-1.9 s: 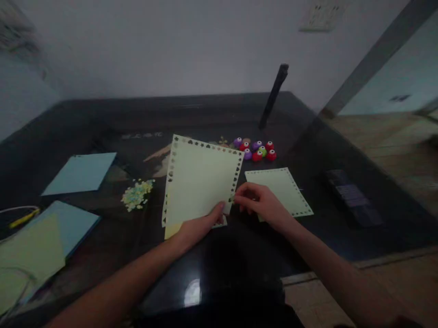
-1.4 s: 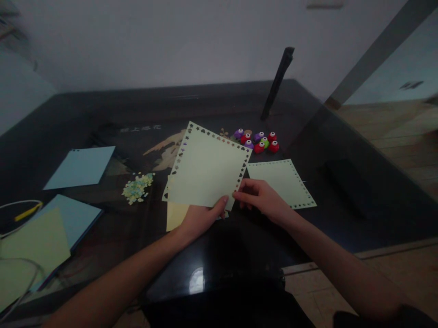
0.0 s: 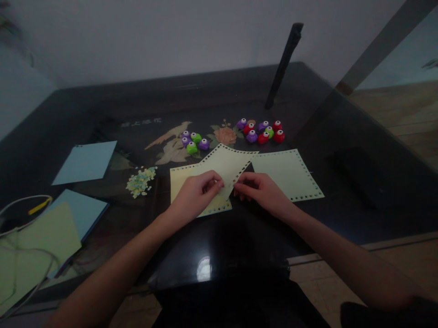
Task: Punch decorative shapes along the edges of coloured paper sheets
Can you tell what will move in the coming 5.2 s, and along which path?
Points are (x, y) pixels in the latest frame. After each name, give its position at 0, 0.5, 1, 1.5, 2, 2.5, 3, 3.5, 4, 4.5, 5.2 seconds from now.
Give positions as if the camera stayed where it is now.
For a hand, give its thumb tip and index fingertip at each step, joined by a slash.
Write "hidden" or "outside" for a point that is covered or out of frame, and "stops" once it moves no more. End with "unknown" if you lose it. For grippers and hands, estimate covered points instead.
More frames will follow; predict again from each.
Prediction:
pale green punched paper sheet: (224, 167) (224, 166) (227, 161) (249, 159) (272, 154) (278, 150) (244, 157) (243, 155) (253, 158) (297, 165) (288, 176)
left hand: (224, 184)/(223, 189) (226, 192)/(226, 193) (227, 193)/(226, 196) (226, 187)/(226, 190) (233, 183)/(235, 183) (236, 181)/(238, 181) (223, 158)/(225, 153) (223, 164)/(222, 149) (226, 168)/(223, 153) (268, 172)/(263, 139) (267, 181)/(269, 180)
right hand: (232, 186)/(235, 192) (231, 190)/(232, 194) (233, 193)/(235, 196) (246, 173)/(248, 178) (267, 162)/(268, 166) (269, 163)/(269, 167) (247, 183)/(246, 184) (276, 150)/(272, 150) (279, 152)/(278, 149) (315, 157)/(318, 150) (304, 167)/(304, 160)

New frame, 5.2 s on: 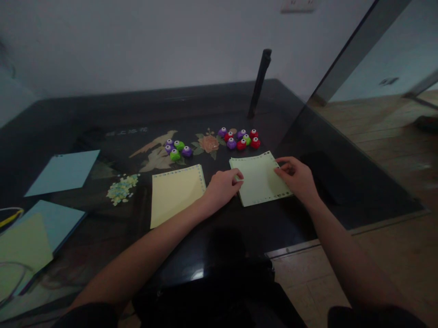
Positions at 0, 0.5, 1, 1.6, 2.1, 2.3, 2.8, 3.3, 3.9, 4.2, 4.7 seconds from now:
yellow punched paper sheet: (179, 194) (179, 194) (179, 194) (179, 194) (179, 194) (179, 194) (179, 194) (179, 194) (175, 194) (174, 177) (177, 169)
left hand: (243, 183)/(245, 182) (240, 181)/(244, 176) (250, 193)/(252, 191) (257, 204)/(262, 198) (257, 204)/(263, 198) (258, 205)/(263, 198) (160, 180)/(163, 170) (168, 187)/(165, 171) (156, 179)/(155, 173) (154, 175)/(158, 174) (155, 176)/(161, 180)
right hand: (275, 169)/(275, 163) (274, 170)/(273, 166) (275, 166)/(273, 163) (241, 160)/(239, 157) (241, 160)/(238, 159) (242, 159)/(239, 157) (204, 175)/(200, 167) (198, 180)/(196, 166) (194, 173)/(195, 170) (196, 160)/(201, 157) (195, 165)/(194, 164)

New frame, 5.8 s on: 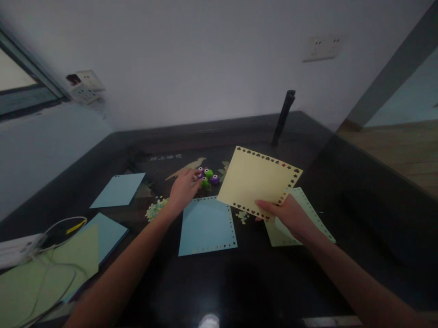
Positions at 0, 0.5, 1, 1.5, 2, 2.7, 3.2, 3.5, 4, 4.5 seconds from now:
yellow punched paper sheet: (256, 181) (261, 178) (262, 175) (278, 173) (275, 176) (276, 175) (275, 176) (273, 177) (268, 181) (268, 180)
small green craft punch: (204, 183) (204, 183) (206, 180) (232, 202) (238, 205) stops
left hand: (201, 180)/(202, 174) (204, 186)/(203, 178) (208, 183)/(205, 176) (241, 207)/(237, 199) stops
right hand: (257, 201)/(254, 187) (259, 201)/(257, 189) (260, 199)/(258, 186) (269, 198)/(271, 180) (267, 200)/(271, 181) (267, 201)/(273, 182) (266, 202)/(270, 184) (264, 203)/(268, 187) stops

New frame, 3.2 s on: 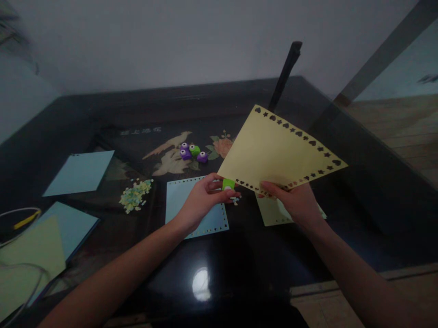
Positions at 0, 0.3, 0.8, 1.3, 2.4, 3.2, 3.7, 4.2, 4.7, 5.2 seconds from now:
yellow punched paper sheet: (274, 152) (271, 154) (266, 159) stops
right hand: (262, 182)/(267, 162) (260, 184)/(265, 165) (258, 186)/(263, 163) (258, 187)/(262, 164) (257, 188)/(260, 167) (257, 188)/(260, 167) (256, 188)/(258, 171) (256, 189)/(258, 172) (256, 189)/(258, 169) (256, 190)/(258, 173)

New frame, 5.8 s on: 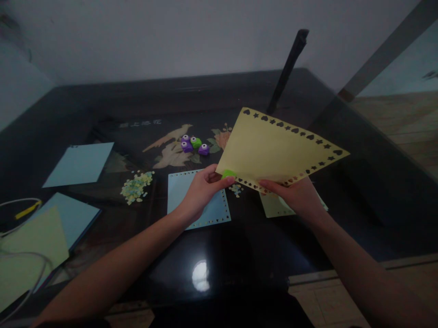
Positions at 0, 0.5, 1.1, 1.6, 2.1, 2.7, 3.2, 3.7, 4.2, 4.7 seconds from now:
yellow punched paper sheet: (271, 150) (271, 150) (272, 150) (271, 152) (270, 154) (271, 155) (272, 150) (271, 151) (275, 150) (287, 139)
small green craft punch: (229, 175) (229, 176) (229, 175) (229, 175) (230, 175) (229, 177) (228, 177) (230, 178) (234, 180) (236, 189)
left hand: (236, 178)/(234, 171) (237, 179)/(234, 171) (236, 179)/(234, 171) (236, 178)/(234, 171) (236, 179)/(233, 172) (236, 180)/(235, 173) (235, 181)/(235, 174) (239, 183)/(237, 175) (242, 188)/(238, 176) (243, 202)/(242, 175)
right hand: (259, 181)/(261, 164) (259, 181)/(261, 164) (259, 181)/(261, 165) (259, 181)/(260, 167) (260, 182)/(263, 159) (259, 181)/(262, 161) (259, 181)/(262, 163) (261, 180)/(264, 160) (263, 177)/(266, 159) (271, 172)/(279, 147)

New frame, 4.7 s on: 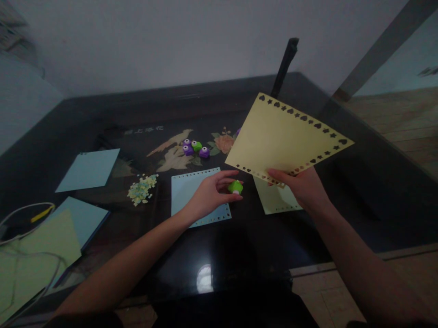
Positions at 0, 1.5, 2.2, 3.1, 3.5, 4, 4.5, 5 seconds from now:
yellow punched paper sheet: (281, 139) (291, 134) (320, 144) (299, 154) (289, 156) (290, 167) (288, 181) (285, 184)
small green craft punch: (235, 188) (237, 181) (240, 146) (242, 141) stops
left hand: (243, 200)/(241, 174) (241, 186)/(242, 173) (242, 150)/(244, 145) (262, 155)/(264, 155) (258, 167)/(257, 148) (267, 181)/(270, 182) (268, 193)/(270, 192) (263, 196)/(270, 193)
right hand: (267, 170)/(274, 148) (287, 154)/(282, 150) (317, 164)/(314, 159) (305, 172)/(302, 168) (307, 168)/(303, 163) (317, 166)/(314, 165) (311, 177)/(312, 177) (304, 179)/(306, 181)

